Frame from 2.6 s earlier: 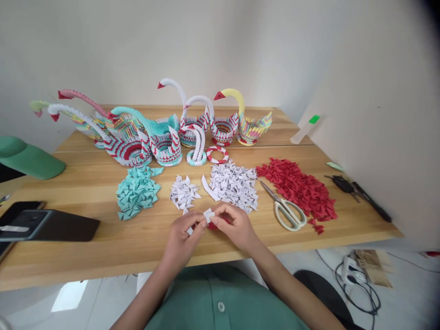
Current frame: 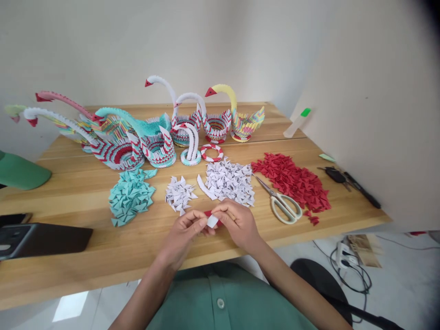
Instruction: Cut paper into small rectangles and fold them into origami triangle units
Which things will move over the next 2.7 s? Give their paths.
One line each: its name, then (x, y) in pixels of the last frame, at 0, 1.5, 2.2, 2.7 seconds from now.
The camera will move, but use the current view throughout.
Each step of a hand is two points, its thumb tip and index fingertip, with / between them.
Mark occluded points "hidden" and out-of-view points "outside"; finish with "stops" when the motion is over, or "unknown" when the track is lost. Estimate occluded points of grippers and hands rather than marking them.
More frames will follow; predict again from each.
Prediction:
small white paper rectangle: (212, 221) (206, 213) (207, 212) (212, 218)
right hand: (215, 211)/(212, 218) (214, 213)/(212, 217) (214, 211)/(212, 204) (211, 215)/(207, 212)

